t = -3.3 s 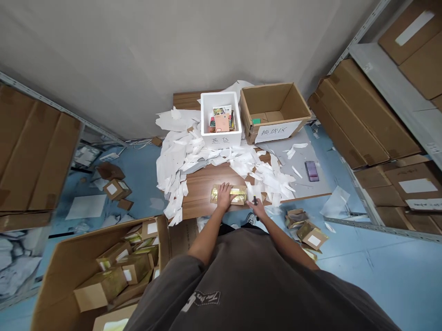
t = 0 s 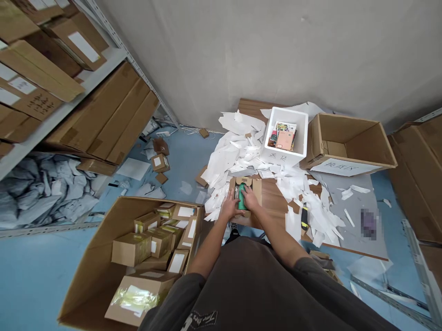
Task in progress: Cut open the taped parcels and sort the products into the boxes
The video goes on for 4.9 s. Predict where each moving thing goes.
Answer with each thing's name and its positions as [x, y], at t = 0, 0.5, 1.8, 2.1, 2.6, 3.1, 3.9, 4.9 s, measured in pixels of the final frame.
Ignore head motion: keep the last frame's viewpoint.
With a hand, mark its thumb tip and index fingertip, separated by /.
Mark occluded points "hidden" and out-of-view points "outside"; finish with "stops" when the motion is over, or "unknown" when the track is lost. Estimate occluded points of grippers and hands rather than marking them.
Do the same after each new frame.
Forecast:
green product box: [241, 196] [244, 197] [275, 198] [282, 209] [289, 208] [283, 210] stops
left hand: [245, 214]/[240, 203] [246, 214]/[237, 192] [251, 212]/[250, 194] [284, 219]/[276, 200] [283, 212]/[293, 213] [277, 209]/[277, 201] [281, 220]/[278, 203] [283, 218]/[283, 202]
right hand: [243, 199]/[240, 192] [244, 195]/[242, 185] [274, 200]/[284, 188] unknown

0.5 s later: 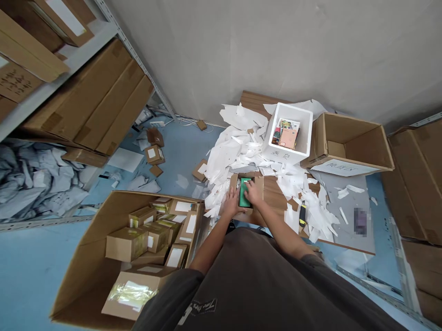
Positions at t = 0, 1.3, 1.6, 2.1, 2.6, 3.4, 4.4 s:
green product box: [245, 193] [278, 196] [283, 206] [290, 205] [283, 207] stops
left hand: [247, 211]/[239, 189] [253, 209]/[253, 192] [285, 216]/[278, 198] [284, 209]/[293, 210] [278, 206]/[278, 198] [281, 217]/[279, 200] [283, 215]/[284, 199]
right hand: [245, 192]/[243, 182] [277, 198]/[286, 186] unknown

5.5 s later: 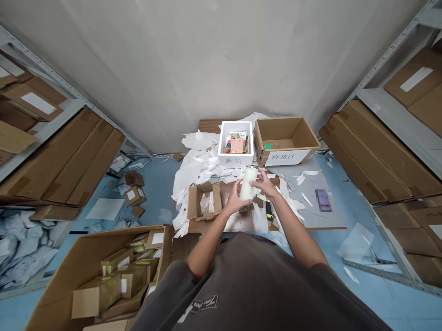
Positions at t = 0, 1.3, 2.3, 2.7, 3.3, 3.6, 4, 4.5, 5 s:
pale green tumbler: [248, 183] [260, 187] [262, 192] [257, 191] [253, 194] [248, 198] [243, 196] [243, 198] [244, 203]
left hand: [253, 201]/[242, 178] [268, 207]/[251, 182] [269, 213]/[252, 189] [265, 212]/[249, 188] [260, 215]/[247, 191] [247, 208]/[239, 187] [237, 194]/[248, 184] [237, 198]/[244, 188] [244, 208]/[245, 199]
right hand: [248, 183]/[253, 171] [259, 197]/[265, 175] [260, 203]/[266, 179] [258, 204]/[264, 178] [251, 204]/[259, 181] [245, 205]/[252, 184] [242, 207]/[246, 185] [242, 210]/[245, 193] [240, 211]/[243, 197]

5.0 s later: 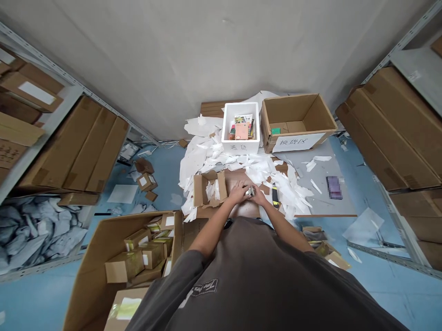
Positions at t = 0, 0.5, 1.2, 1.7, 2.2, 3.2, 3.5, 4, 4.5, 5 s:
green product box: [249, 193] [248, 189] [249, 189] [248, 187] [246, 190] [284, 125] [280, 126] [300, 123] stops
left hand: [250, 196]/[251, 187] [247, 189]/[245, 181] [246, 195]/[247, 190] [250, 192]/[244, 180] [250, 194]/[242, 185] [290, 131]/[284, 123] [285, 126]/[280, 118] [257, 149]/[255, 140] [209, 200]/[208, 191] [213, 210]/[211, 209]
right hand: [246, 198]/[249, 184] [250, 189]/[249, 180] [250, 193]/[250, 190] [250, 192]/[252, 181] [247, 193]/[250, 184] [294, 127]/[294, 123] [293, 123]/[294, 119] [275, 142]/[276, 133] [211, 186]/[208, 179] [220, 210]/[221, 207]

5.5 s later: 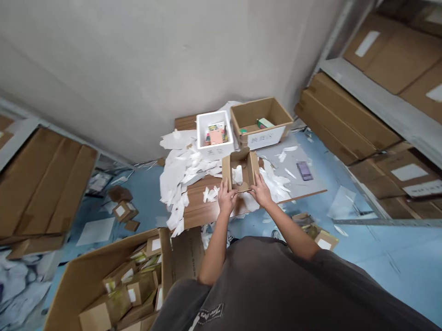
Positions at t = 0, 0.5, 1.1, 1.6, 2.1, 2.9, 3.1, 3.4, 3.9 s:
small taped cardboard parcel: [240, 171] [359, 195] hidden hidden hidden hidden hidden hidden hidden
cardboard parcel with yellow tape: [102, 313] [102, 313] [102, 313] [102, 313] [102, 313] [104, 319] [116, 307] [119, 304] [92, 326]
left hand: [237, 194]/[239, 193] [339, 210]/[339, 207] [315, 204]/[316, 189] [229, 238]/[218, 223] [147, 325]/[124, 327] [129, 309]/[108, 321] [135, 298]/[117, 313] [137, 299]/[119, 315] [113, 330]/outside
right hand: [250, 192]/[249, 191] [352, 217]/[350, 216] [341, 207]/[344, 195] [252, 216]/[247, 202] [156, 276]/[133, 271] [125, 298]/[97, 315] [134, 293]/[111, 309] [135, 291]/[119, 301] [120, 308]/[94, 326]

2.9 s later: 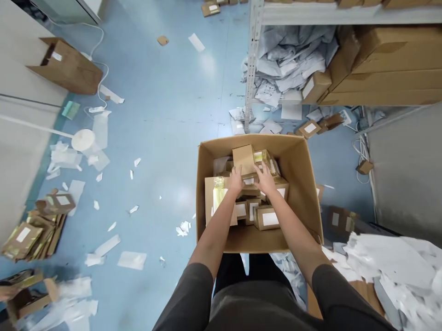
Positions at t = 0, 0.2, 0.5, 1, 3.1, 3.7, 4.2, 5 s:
cardboard parcel with yellow tape: [244, 162] [244, 161] [245, 160] [250, 172] outside outside outside outside
left hand: [245, 184]/[241, 166] [246, 179]/[240, 163] [245, 178]/[238, 163] [243, 198]/[241, 176] outside outside outside outside
right hand: [255, 184]/[253, 165] [252, 180]/[247, 163] [252, 178]/[248, 165] [256, 198]/[252, 179] outside outside outside outside

